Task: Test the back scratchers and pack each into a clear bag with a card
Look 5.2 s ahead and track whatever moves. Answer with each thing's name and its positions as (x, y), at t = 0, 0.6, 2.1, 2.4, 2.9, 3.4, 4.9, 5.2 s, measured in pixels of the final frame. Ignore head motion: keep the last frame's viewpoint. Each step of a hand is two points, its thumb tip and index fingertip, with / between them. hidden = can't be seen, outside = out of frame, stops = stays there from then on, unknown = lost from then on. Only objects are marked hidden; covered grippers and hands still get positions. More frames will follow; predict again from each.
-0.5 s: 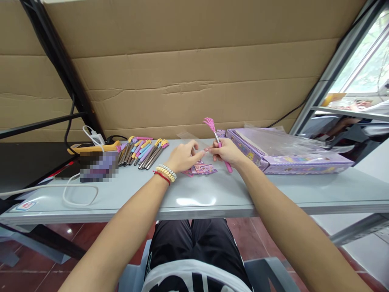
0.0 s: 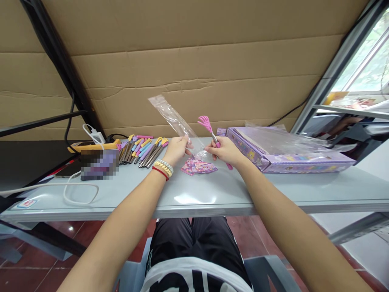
pink hand-shaped back scratcher: (216, 142) (208, 147) (210, 145) (210, 145) (209, 145) (206, 146) (193, 138) (192, 138)
long clear plastic bag: (177, 124) (156, 123) (177, 133) (180, 133) (183, 132) (191, 134) (173, 127) (172, 128)
left hand: (189, 135)/(191, 144) (169, 127)/(175, 131) (187, 129)/(186, 134) (193, 133)/(192, 137) (202, 140)/(194, 141) (206, 151)/(199, 145) (186, 126)/(185, 132) (190, 130)/(192, 134)
right hand: (206, 150)/(216, 148) (204, 154)/(215, 155) (207, 151)/(216, 154) (207, 151)/(216, 154) (206, 152)/(210, 152) (203, 155)/(204, 139) (202, 150)/(204, 148) (201, 150)/(203, 139)

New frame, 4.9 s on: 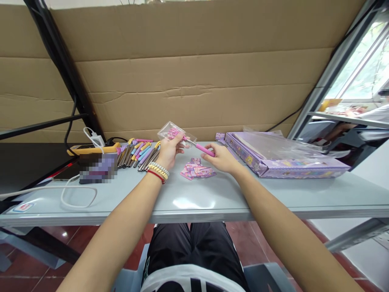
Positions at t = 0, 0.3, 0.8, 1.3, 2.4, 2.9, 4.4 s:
pink hand-shaped back scratcher: (192, 143) (191, 143) (189, 139) (188, 140) (181, 139) (181, 142) (186, 141)
long clear plastic bag: (173, 132) (172, 132) (167, 125) (165, 128) (171, 136) (174, 136) (183, 137)
left hand: (186, 131)/(185, 137) (190, 135)/(192, 139) (206, 151)/(203, 157) (186, 132)/(182, 138) (181, 131)/(179, 138) (190, 136)/(187, 144) (195, 145)/(193, 152)
right hand: (201, 155)/(203, 152) (200, 155)/(202, 143) (201, 148)/(198, 151) (202, 149)/(204, 145) (204, 153)/(204, 144) (200, 160)/(202, 150) (198, 160)/(202, 158)

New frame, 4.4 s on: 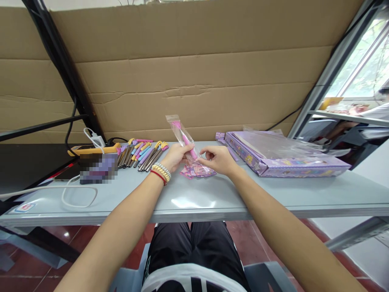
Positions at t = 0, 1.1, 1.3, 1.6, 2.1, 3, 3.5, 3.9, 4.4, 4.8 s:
pink hand-shaped back scratcher: (186, 140) (189, 133) (189, 132) (192, 135) (199, 138) (194, 136) (193, 137) (198, 137) (197, 132) (198, 132)
long clear plastic bag: (183, 137) (185, 125) (185, 123) (189, 127) (199, 134) (194, 131) (193, 133) (199, 133) (201, 128) (202, 127)
left hand: (195, 144)/(193, 152) (204, 149)/(197, 152) (204, 149)/(198, 151) (206, 152)/(200, 153) (204, 163)/(205, 153) (200, 156)/(199, 149) (193, 157)/(194, 152) (195, 158)/(197, 154) (189, 153)/(194, 147) (188, 153)/(191, 145)
right hand: (198, 159)/(201, 157) (197, 159)/(203, 159) (196, 160)/(202, 152) (196, 162)/(201, 161) (197, 161)/(208, 161) (205, 141)/(207, 155) (203, 160)/(205, 164) (202, 158)/(204, 164) (200, 158)/(201, 161) (195, 159)/(197, 156)

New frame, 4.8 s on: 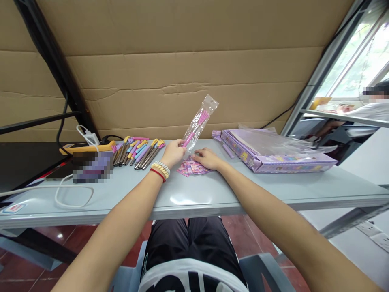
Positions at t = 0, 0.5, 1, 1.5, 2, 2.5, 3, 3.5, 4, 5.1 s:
pink hand-shaped back scratcher: (194, 130) (195, 131) (194, 136) (198, 142) (200, 143) (197, 141) (187, 136) (184, 137) stops
long clear plastic bag: (198, 125) (198, 127) (199, 131) (203, 140) (203, 142) (200, 140) (190, 134) (187, 135) stops
small pink-purple printed card: hidden (196, 156) (216, 138) (226, 134) (234, 133) (238, 134) (230, 137) (225, 139) (220, 144) (215, 145)
left hand: (184, 150)/(188, 143) (185, 151)/(189, 145) (178, 149)/(183, 144) (177, 152)/(183, 146) (178, 152)/(185, 147) (181, 148)/(180, 140) (172, 132)/(162, 129) (167, 132)/(157, 130) (165, 129)/(154, 127) (165, 129)/(154, 127)
right hand: (191, 156)/(193, 154) (193, 160)/(197, 155) (212, 137)/(214, 138) (224, 139)/(225, 140) (231, 135)/(233, 137) (233, 136)/(237, 133) (226, 139)/(226, 134) (223, 141)/(225, 136) (218, 147)/(219, 141) (210, 145)/(220, 143)

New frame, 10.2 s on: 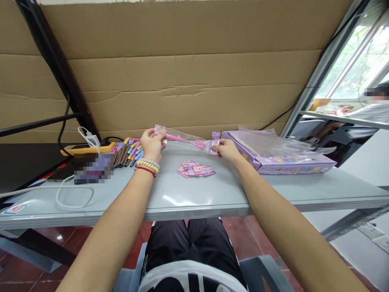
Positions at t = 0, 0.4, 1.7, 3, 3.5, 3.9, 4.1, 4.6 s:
pink hand-shaped back scratcher: (183, 140) (183, 140) (183, 139) (201, 145) (182, 129) (191, 129) (195, 132) (195, 132)
long clear plastic bag: (187, 140) (187, 139) (186, 139) (205, 142) (181, 122) (190, 124) (194, 127) (193, 126)
small pink-purple printed card: (212, 147) (212, 147) (213, 146) (228, 127) (176, 94) (189, 96) (193, 101) (187, 100)
left hand: (166, 131)/(156, 130) (166, 131)/(156, 130) (165, 130)/(157, 129) (192, 161)/(183, 161) (196, 151)/(189, 149) (197, 151)/(193, 154) (199, 148)/(194, 159) (204, 157)/(207, 157)
right hand: (210, 148)/(212, 148) (211, 148)/(213, 148) (210, 147)/(212, 146) (224, 125)/(229, 132) (189, 165)/(190, 162) (189, 162)/(196, 164) (189, 159)/(200, 163) (195, 157)/(206, 161)

